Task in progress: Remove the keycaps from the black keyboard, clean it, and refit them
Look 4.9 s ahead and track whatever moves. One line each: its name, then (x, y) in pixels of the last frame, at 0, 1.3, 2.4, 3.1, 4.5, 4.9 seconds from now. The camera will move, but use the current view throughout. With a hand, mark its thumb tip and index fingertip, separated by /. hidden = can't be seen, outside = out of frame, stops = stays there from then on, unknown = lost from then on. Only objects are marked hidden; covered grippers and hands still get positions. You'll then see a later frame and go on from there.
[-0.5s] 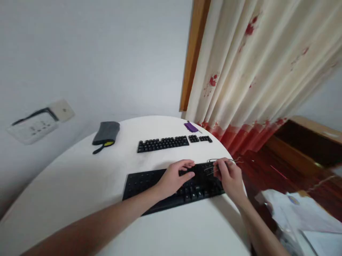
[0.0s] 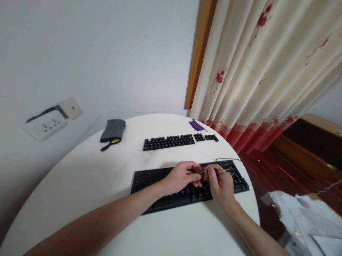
wire keycap puller: (214, 172) (221, 167) (244, 219) (212, 173) hidden hidden
black keycap: (199, 174) (216, 211) (228, 214) (200, 169) (210, 142) (210, 141)
left hand: (205, 178)/(203, 174) (197, 166)/(196, 166) (200, 171)/(202, 172) (200, 167)/(202, 169) (192, 156)/(197, 168) (193, 156)/(197, 168)
right hand: (209, 168)/(207, 179) (221, 161)/(213, 166) (227, 220)/(224, 213) (200, 173)/(200, 170) (211, 144)/(212, 142) (211, 143)/(212, 143)

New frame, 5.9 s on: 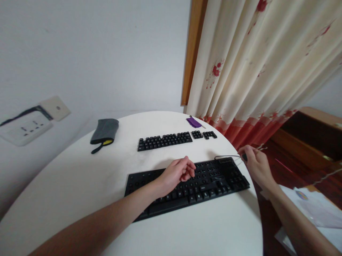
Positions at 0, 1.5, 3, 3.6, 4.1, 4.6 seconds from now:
wire keycap puller: (245, 156) (221, 162) (219, 168) (206, 176) hidden hidden
black keycap: hidden (208, 168) (191, 162) (194, 167) (216, 143) (212, 139)
left hand: (192, 157)/(195, 169) (198, 168)/(200, 163) (192, 162)/(193, 160) (198, 173)/(194, 163) (187, 157)/(190, 164) (188, 157)/(190, 164)
right hand: (245, 147)/(238, 155) (219, 151)/(216, 163) (218, 158)/(208, 164) (197, 173)/(192, 171) (216, 143)/(217, 142) (213, 140)/(213, 135)

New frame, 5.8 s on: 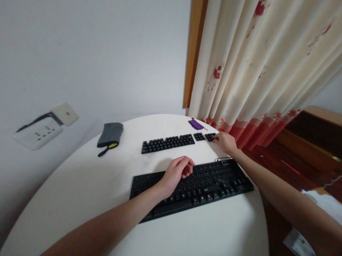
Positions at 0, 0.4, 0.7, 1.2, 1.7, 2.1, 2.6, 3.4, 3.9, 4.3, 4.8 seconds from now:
wire keycap puller: hidden (244, 140) (255, 161) (252, 169) (253, 169) (223, 163) (213, 167) (219, 166) (209, 172) hidden hidden
black keycap: hidden hidden hidden hidden hidden (211, 168) (199, 168) (194, 164) (198, 166) (220, 145) (217, 142)
left hand: (190, 158)/(194, 167) (190, 157)/(194, 167) (191, 157)/(194, 166) (190, 157)/(193, 166) (191, 157)/(194, 166) (198, 164)/(198, 161) (201, 170)/(200, 166) (195, 164)/(197, 161) (197, 165)/(195, 162) (191, 158)/(194, 166) (190, 157)/(192, 165)
right hand: (214, 140)/(215, 139) (248, 131)/(236, 139) (250, 153)/(249, 164) (241, 163)/(243, 172) (250, 158)/(249, 168) (219, 150)/(218, 162) (207, 158)/(206, 171) (219, 157)/(210, 164) (198, 170)/(194, 166) (220, 146)/(220, 144) (218, 144)/(218, 141)

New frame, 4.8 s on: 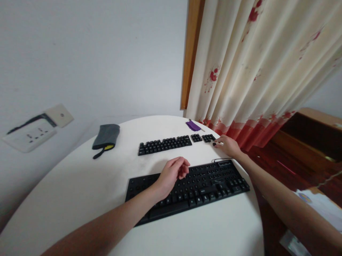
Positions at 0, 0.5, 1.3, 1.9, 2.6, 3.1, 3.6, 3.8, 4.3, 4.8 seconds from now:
wire keycap puller: hidden hidden hidden hidden hidden hidden (223, 126) (220, 128) (157, 173) (147, 190)
left hand: (186, 159)/(189, 167) (181, 153)/(187, 165) (182, 154)/(187, 166) (182, 154)/(188, 166) (184, 155)/(188, 166) (184, 156)/(188, 167) (181, 153)/(186, 163) (177, 147)/(180, 153) (134, 182)/(137, 178) (135, 186)/(135, 191)
right hand: (215, 146)/(214, 142) (214, 143)/(215, 140) (214, 141)/(216, 140) (219, 139)/(217, 140) (218, 138)/(216, 139) (218, 137)/(213, 136) (222, 123)/(218, 127) (223, 121)/(213, 128) (150, 167)/(153, 176) (136, 189)/(144, 194)

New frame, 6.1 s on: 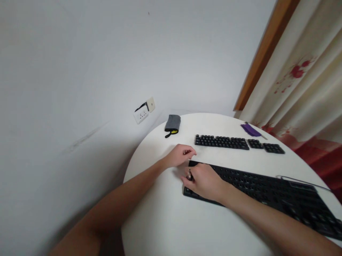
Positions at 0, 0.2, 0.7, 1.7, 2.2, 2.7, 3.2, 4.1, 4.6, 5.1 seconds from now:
wire keycap puller: (190, 176) (202, 176) (212, 163) (212, 162) (211, 163) stops
wide black keycap: hidden hidden (198, 164) (201, 133) (201, 147) (201, 145) stops
left hand: (196, 153)/(196, 156) (195, 154)/(196, 156) (199, 162)/(201, 160) (202, 136)/(202, 134) (200, 149)/(199, 148) (199, 147)/(198, 146) (198, 147)/(198, 145) (198, 147)/(200, 136) stops
right hand: (182, 177)/(191, 183) (193, 174)/(200, 185) (208, 155)/(207, 165) (208, 156)/(206, 163) (207, 157)/(205, 164) stops

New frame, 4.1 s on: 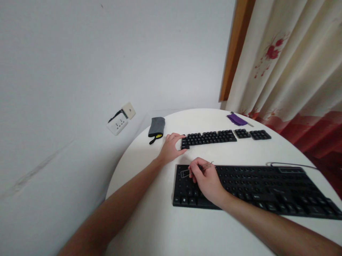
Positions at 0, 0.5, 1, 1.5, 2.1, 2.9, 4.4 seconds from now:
wire keycap puller: (196, 170) (196, 170) (196, 169) (194, 178) (190, 190) (202, 159) (202, 161)
black keycap: hidden hidden hidden hidden hidden (190, 157) (186, 142)
left hand: (185, 149)/(186, 137) (184, 149)/(184, 136) (185, 149)/(184, 136) (182, 144)/(183, 136) (181, 144)/(184, 137) (191, 154)/(195, 156) (188, 144)/(188, 141)
right hand: (190, 163)/(190, 172) (191, 164)/(190, 173) (191, 163)/(191, 173) (185, 176)/(194, 187) (183, 187)/(191, 195) (198, 153)/(194, 159) (200, 152)/(194, 157)

